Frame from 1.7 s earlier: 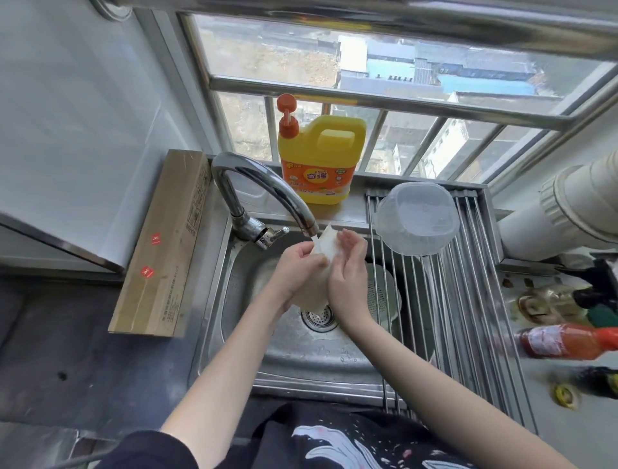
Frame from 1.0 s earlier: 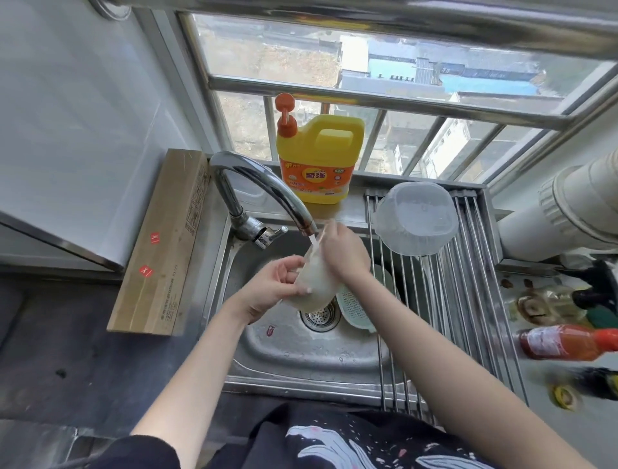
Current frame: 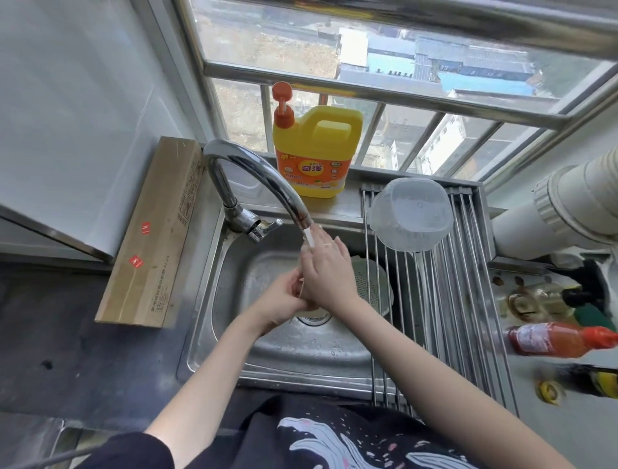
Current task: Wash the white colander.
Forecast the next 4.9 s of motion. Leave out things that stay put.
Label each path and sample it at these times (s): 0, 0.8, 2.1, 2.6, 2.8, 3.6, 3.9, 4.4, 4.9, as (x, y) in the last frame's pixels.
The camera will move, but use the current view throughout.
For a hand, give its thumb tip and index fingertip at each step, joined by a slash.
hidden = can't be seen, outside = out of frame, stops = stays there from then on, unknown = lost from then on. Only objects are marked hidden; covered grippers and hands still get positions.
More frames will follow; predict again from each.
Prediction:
white plastic colander: (309, 302) (292, 265) (281, 262) (303, 235) (315, 232) (335, 258) (321, 264) (307, 276) (323, 273)
left hand: (317, 310)/(325, 277) (273, 233)/(270, 258) (243, 243)/(278, 237) (263, 232)/(280, 230) (285, 224)/(298, 218) (294, 246)/(336, 267) (276, 253)/(312, 269) (272, 247)/(290, 266) (325, 241)/(309, 263)
right hand: (306, 247)/(305, 223) (358, 233)/(336, 233) (317, 222)/(301, 240) (345, 230)/(320, 232) (343, 235)/(327, 231) (365, 254)/(368, 257) (358, 230)/(353, 228) (337, 246)/(339, 248) (352, 235)/(325, 257)

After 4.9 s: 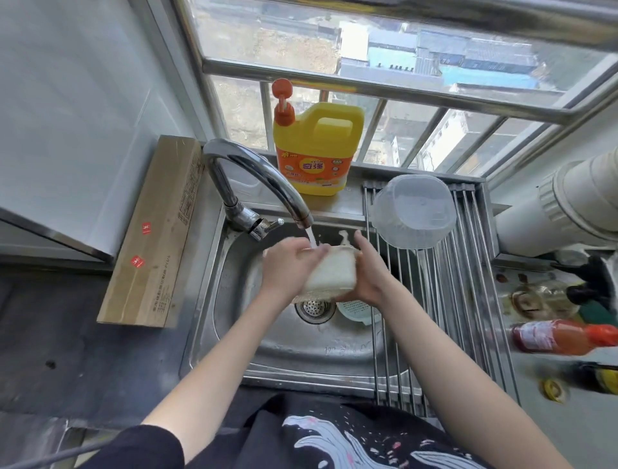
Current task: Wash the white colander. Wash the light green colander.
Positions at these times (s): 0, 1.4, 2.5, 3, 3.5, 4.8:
white plastic colander: (324, 272) (318, 279) (351, 325) (331, 324) (374, 318) (422, 282)
left hand: (327, 240)/(311, 262) (274, 302)/(299, 259) (271, 315)/(277, 311) (297, 300)/(304, 304) (330, 312)/(337, 317) (288, 326)/(286, 321)
right hand: (353, 234)/(326, 256) (365, 284)/(347, 278) (387, 288)/(382, 320) (337, 353)/(332, 346) (429, 300)/(401, 313) (319, 323)/(328, 306)

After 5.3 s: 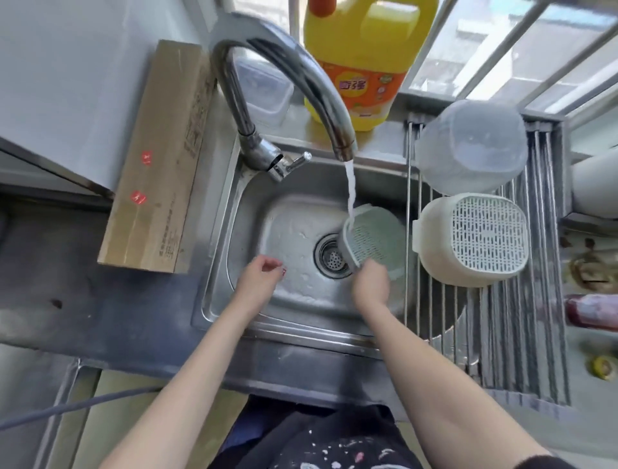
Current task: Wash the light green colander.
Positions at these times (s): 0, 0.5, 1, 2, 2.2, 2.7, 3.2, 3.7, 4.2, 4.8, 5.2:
light green plastic colander: (375, 242) (232, 222) (272, 177) (366, 160) (353, 154) (341, 135) (381, 100) (395, 85) (383, 112) (368, 158) (396, 132)
left hand: (281, 271)/(282, 265) (295, 203)/(285, 222) (313, 209)/(314, 209) (338, 211)/(349, 232) (333, 215)/(348, 233) (331, 200)/(337, 218) (353, 221)/(360, 228) (347, 191)/(363, 209) (346, 197)/(363, 223) (336, 204)/(333, 216) (347, 205)/(346, 223)
right hand: (367, 271)/(362, 273) (368, 283)/(358, 268) (377, 244)/(381, 199) (329, 255)/(343, 212) (350, 252)/(354, 215) (373, 247)/(370, 247) (365, 247)/(364, 245) (352, 238)/(356, 202) (350, 243)/(351, 203) (377, 250)/(369, 244) (340, 236)/(341, 211)

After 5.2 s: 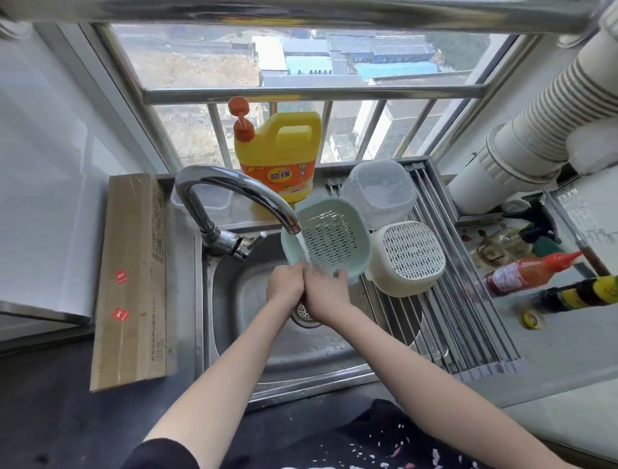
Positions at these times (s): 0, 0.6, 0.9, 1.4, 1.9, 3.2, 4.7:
light green plastic colander: (325, 240) (328, 240) (307, 236) (312, 237) (326, 254) (323, 278) (318, 276)
left hand: (305, 261)/(309, 276) (298, 253)/(304, 271) (291, 258)/(306, 272) (311, 264)/(328, 278) (301, 279)/(307, 287) (329, 234)/(334, 238) (291, 262)/(282, 275)
right hand: (308, 288)/(302, 268) (316, 290)/(315, 258) (316, 284)/(301, 253) (320, 287)/(315, 280) (319, 299)/(310, 281) (325, 309)/(316, 312) (360, 278)/(343, 280)

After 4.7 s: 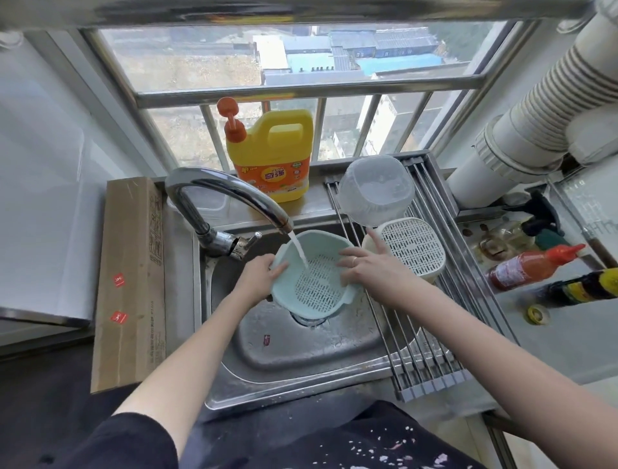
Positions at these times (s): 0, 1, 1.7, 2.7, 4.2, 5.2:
light green plastic colander: (315, 275) (322, 279) (318, 243) (297, 275) (287, 253) (299, 279)
left hand: (288, 262)/(279, 275) (283, 289)/(290, 295) (280, 253)/(270, 257) (293, 247)/(291, 256) (277, 249)/(287, 249) (312, 284)/(307, 270)
right hand: (357, 276)/(339, 278) (302, 282)/(296, 262) (292, 299)/(286, 271) (330, 232)/(315, 229) (282, 279)/(275, 246) (334, 302)/(328, 269)

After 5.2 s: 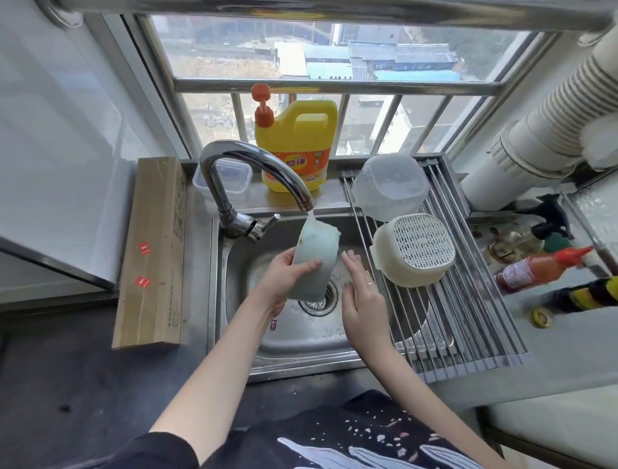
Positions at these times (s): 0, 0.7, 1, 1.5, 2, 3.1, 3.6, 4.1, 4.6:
light green plastic colander: (314, 259) (309, 267) (311, 272) (323, 283) (329, 283) (314, 251) (311, 276) (310, 260) (309, 257)
left hand: (326, 263)/(321, 252) (326, 269)/(323, 255) (324, 265)/(323, 253) (307, 242)/(312, 252) (310, 244)/(309, 237) (312, 229)/(320, 226) (289, 233)/(308, 247) (274, 221)/(292, 247) (270, 223)/(280, 247)
right hand: (346, 283)/(342, 252) (315, 235)/(310, 216) (311, 232)/(295, 223) (305, 238)/(323, 245) (312, 238)/(320, 244) (311, 223)/(315, 204) (312, 235)/(305, 222) (300, 239)/(310, 216) (310, 224)/(309, 217)

